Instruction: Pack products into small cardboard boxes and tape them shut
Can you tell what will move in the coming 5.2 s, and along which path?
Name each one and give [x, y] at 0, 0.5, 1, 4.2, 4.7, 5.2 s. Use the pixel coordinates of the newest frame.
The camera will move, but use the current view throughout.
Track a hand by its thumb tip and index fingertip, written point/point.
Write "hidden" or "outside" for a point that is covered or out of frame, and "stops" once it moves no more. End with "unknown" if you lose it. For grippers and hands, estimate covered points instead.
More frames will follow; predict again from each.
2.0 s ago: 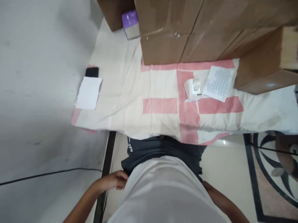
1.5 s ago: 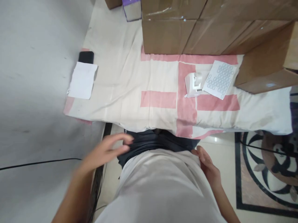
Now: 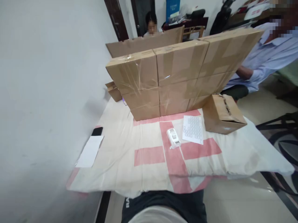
small cardboard box: [114, 92] [114, 92] [114, 92] [151, 128] [153, 129] [152, 131]
purple tissue pack: [125, 102] [125, 102] [125, 102] [151, 161] [145, 122] [146, 131]

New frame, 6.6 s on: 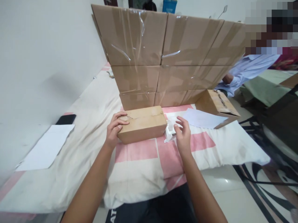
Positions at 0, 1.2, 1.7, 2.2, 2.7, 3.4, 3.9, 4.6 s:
small cardboard box: [141, 124] [131, 121] stops
left hand: [121, 125]/[128, 124] [176, 140]/[188, 136] [177, 137]/[176, 120] [177, 137]/[173, 118] [175, 138]/[174, 119] [176, 139]/[178, 125] [175, 138]/[174, 122] [173, 139]/[173, 121]

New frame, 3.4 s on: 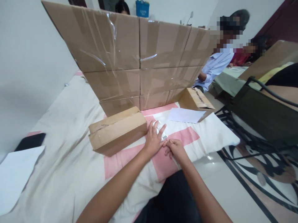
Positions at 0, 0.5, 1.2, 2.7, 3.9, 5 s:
small cardboard box: [118, 131] [118, 131] [118, 131] [118, 131] [122, 136] [100, 154]
strip of clear tape: [166, 141] [166, 140] [164, 141] [165, 142] [135, 120] [124, 124]
left hand: [165, 139]/[165, 125] [164, 139]/[161, 123] [163, 139]/[160, 122] [164, 139]/[158, 119] [110, 129]/[104, 130] [114, 124]/[110, 137]
right hand: [165, 143]/[165, 146] [165, 143]/[167, 145] [164, 143]/[167, 144] [165, 144]/[170, 154] [127, 117]/[139, 124] [116, 128]/[134, 135]

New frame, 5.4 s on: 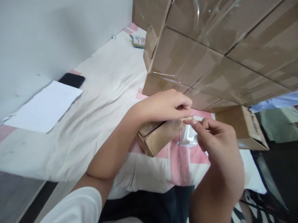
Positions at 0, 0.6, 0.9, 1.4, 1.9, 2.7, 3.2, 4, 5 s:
small cardboard box: [158, 135] [161, 127] [175, 135] [175, 135] [175, 133] [157, 131] stops
sheet of blue-bordered labels: hidden hidden hidden hidden [207, 140] [201, 140] [215, 147] [210, 146] [205, 143]
strip of clear tape: [187, 118] [178, 109] [182, 109] [176, 111] [182, 129] stops
left hand: [188, 113]/[175, 115] [176, 109]/[164, 110] [178, 111]/[169, 111] [169, 111]/[164, 113] [170, 110]/[163, 113] [181, 159]/[185, 162] unknown
right hand: [189, 121]/[206, 140] [180, 111]/[189, 122] [185, 111]/[194, 121] [179, 113]/[192, 116] [207, 137]/[214, 133] [200, 139]/[206, 133] [225, 142]/[225, 141] [222, 151]/[218, 148] [205, 164]/[200, 157]

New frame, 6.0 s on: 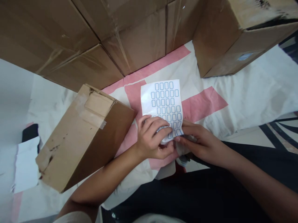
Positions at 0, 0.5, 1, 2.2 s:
small cardboard box: [84, 138] [84, 138] [84, 138] [95, 140]
sheet of blue-bordered labels: [162, 108] [162, 108] [158, 101] [186, 99]
small sticker label: hidden [169, 137] [164, 130] [136, 145]
left hand: [172, 139]/[172, 132] [167, 136]/[167, 137] [164, 128]/[162, 130] [89, 169]/[94, 129]
right hand: [173, 141]/[174, 147] [175, 140]/[175, 146] [187, 126]/[189, 131] [139, 144]/[142, 147]

